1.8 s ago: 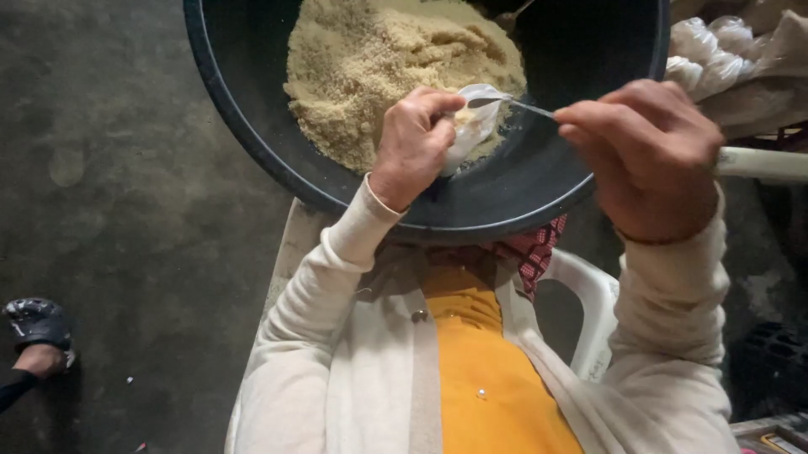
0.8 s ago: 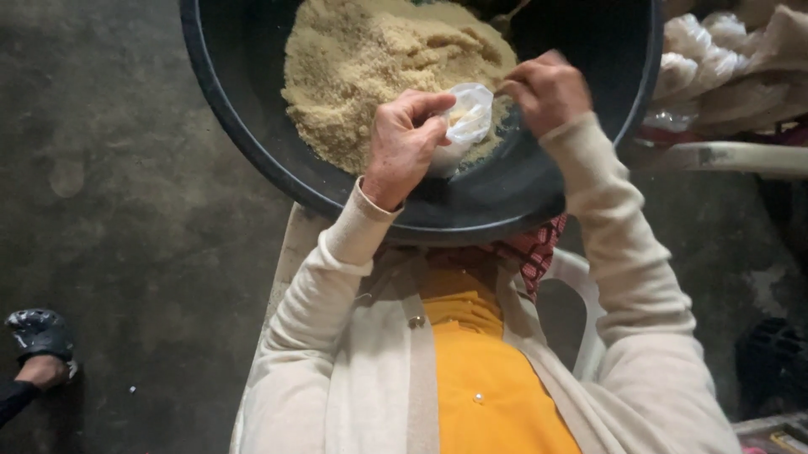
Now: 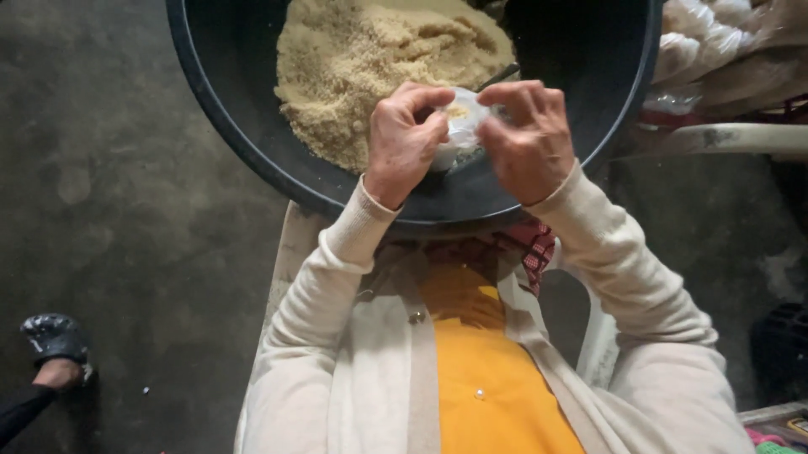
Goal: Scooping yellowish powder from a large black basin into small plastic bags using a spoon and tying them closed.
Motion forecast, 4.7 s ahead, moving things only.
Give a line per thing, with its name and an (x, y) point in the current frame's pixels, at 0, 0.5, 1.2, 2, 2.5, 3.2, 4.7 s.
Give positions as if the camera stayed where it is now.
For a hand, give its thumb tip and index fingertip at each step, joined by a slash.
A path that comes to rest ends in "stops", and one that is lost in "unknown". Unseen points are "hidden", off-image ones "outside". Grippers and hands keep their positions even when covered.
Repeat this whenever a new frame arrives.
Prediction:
small clear plastic bag: (460, 125) (470, 127) (469, 115) stops
metal spoon: (500, 76) (500, 76) (497, 68) (529, 30) (614, 25) (503, 94) (504, 96)
right hand: (480, 126)/(487, 133) (485, 96)/(500, 91) (496, 59)/(497, 60) (547, 6)/(554, 7) outside (514, 80)/(521, 80) (514, 93)/(515, 99)

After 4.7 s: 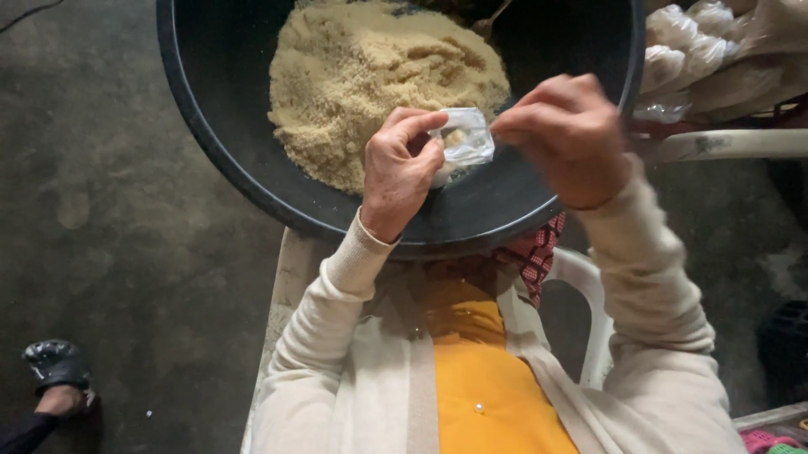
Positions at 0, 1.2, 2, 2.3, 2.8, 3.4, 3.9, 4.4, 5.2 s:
small clear plastic bag: (461, 143) (461, 143) (466, 139) (463, 129) (466, 125) (456, 137) (458, 148) (454, 137) (451, 135)
metal spoon: (486, 131) (492, 142) outside outside outside (558, 23) (519, 99) (473, 144) (482, 138)
right hand: (497, 124)/(498, 129) (506, 141)/(491, 146) outside outside outside outside (551, 76)/(554, 73) (492, 142)/(481, 148) (506, 142)/(491, 147)

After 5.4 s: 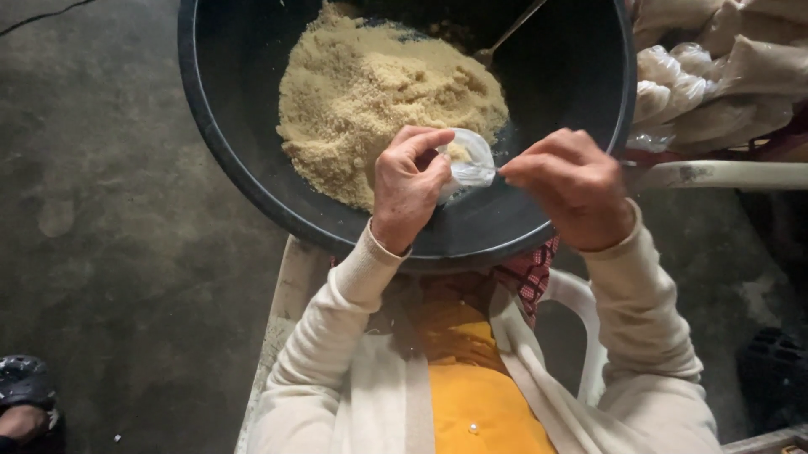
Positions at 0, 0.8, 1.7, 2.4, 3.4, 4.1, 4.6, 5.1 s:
metal spoon: (494, 170) (517, 154) (497, 65) (480, 78) (534, 138) (504, 158) (516, 155) (504, 163)
left hand: (446, 158)/(452, 132) (445, 151)/(452, 132) (449, 155)/(459, 136) (453, 154)/(459, 133) (465, 151)/(458, 130) stops
right hand: (521, 169)/(500, 179) (547, 160)/(537, 156) (517, 46)/(518, 48) (495, 60)/(495, 65) (542, 131)/(544, 132) (516, 153)/(515, 159) (530, 147)/(528, 157) (510, 162)/(511, 162)

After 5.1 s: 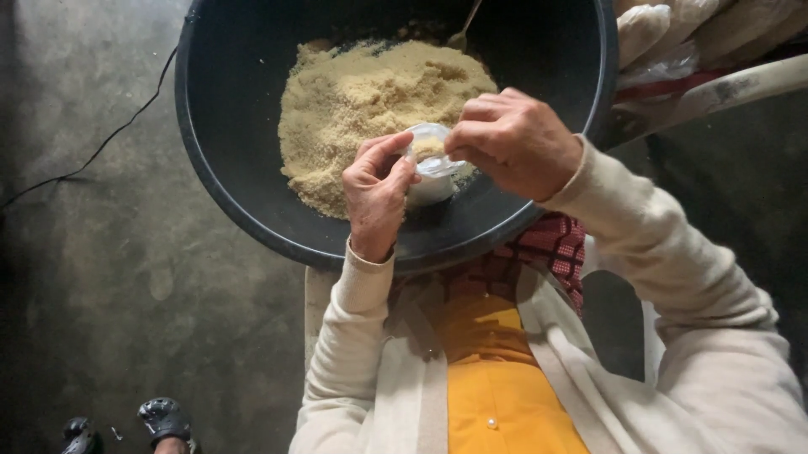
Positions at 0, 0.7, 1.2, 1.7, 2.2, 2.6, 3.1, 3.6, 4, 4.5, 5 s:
small clear plastic bag: (431, 163) (431, 163) (433, 162) (432, 163) (433, 163) (433, 164) (431, 164) (439, 161) (435, 150) (437, 147) (436, 161)
metal spoon: (442, 154) (443, 155) (441, 138) (435, 148) (453, 161) (442, 147) (443, 158) (451, 41) (420, 42) (443, 43) (475, 63)
left hand: (414, 154)/(413, 135) (414, 156)/(411, 136) (412, 160)/(410, 136) (409, 162)/(411, 136) (409, 162)/(413, 140) (409, 162)/(413, 139) (408, 158)/(413, 141) (410, 167)/(416, 151) (409, 156)/(414, 142) (410, 148)/(410, 131) (408, 151)/(406, 134)
right hand: (445, 151)/(451, 150) (450, 149)/(451, 148) (449, 139)/(453, 153) (449, 145)/(454, 156) (460, 160)/(468, 168) (455, 143)/(460, 154) (444, 155)/(453, 153) (461, 12)/(459, 11) (425, 16)/(423, 18) (455, 14)/(460, 17) (488, 17)/(489, 24)

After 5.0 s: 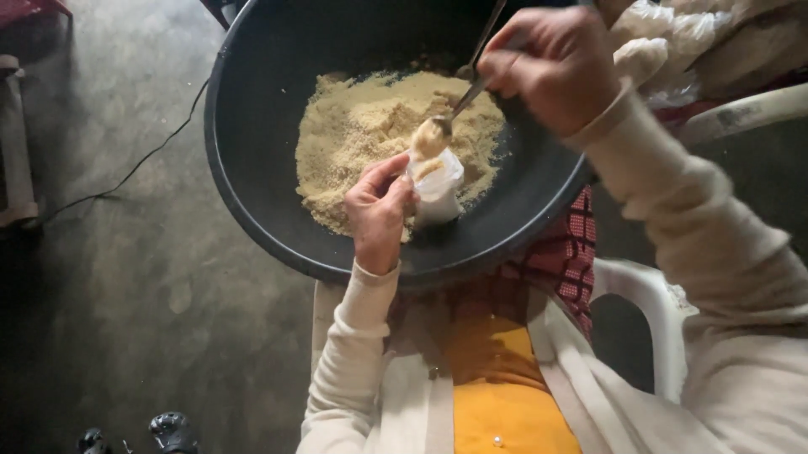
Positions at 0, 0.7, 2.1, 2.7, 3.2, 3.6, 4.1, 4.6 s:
small clear plastic bag: (436, 184) (433, 190) (441, 189) (453, 184) (446, 182) (450, 189) (436, 179) (428, 167)
metal spoon: (468, 97) (455, 120) hidden hidden hidden (458, 119) (455, 97) (420, 105)
left hand: (410, 174)/(408, 159) (406, 181)/(400, 157) (413, 150)/(411, 133) (418, 158)/(414, 136) (416, 151)/(407, 132) (426, 172)/(412, 140) (397, 167)/(417, 160) (402, 170)/(404, 139)
right hand: (479, 58)/(480, 63) (451, 108)/(455, 116) (442, 165)/(440, 155) (455, 145)/(453, 141) (454, 128)/(449, 125) (454, 121)/(464, 80) (461, 74)/(462, 77) (420, 82)/(422, 87)

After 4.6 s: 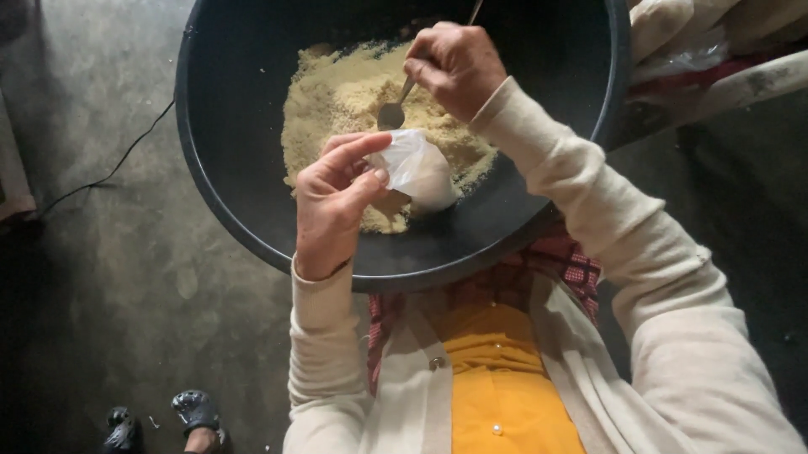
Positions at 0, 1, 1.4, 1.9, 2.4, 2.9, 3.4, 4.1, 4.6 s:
small clear plastic bag: (415, 169) (427, 168) (426, 175) (420, 191) (419, 192) (416, 191) (417, 172) (414, 163) (414, 165)
metal spoon: (407, 90) (446, 103) (502, 60) (495, 85) (413, 157) (500, 71) (439, 94) (443, 101) (439, 126)
left hand: (386, 174)/(387, 138) (406, 162)/(411, 135) (405, 161)/(404, 132) (407, 172)/(401, 131) (405, 167)/(396, 127) (392, 181)/(382, 136) (390, 174)/(387, 133) stops
right hand: (405, 63)/(408, 69) (452, 83)/(451, 86) (541, 17)/(546, 15) (537, 26)/(541, 33) (405, 139)/(416, 134) (552, 84)/(542, 78) (438, 89)/(441, 84) (444, 85)/(448, 97) (443, 111)/(444, 116)

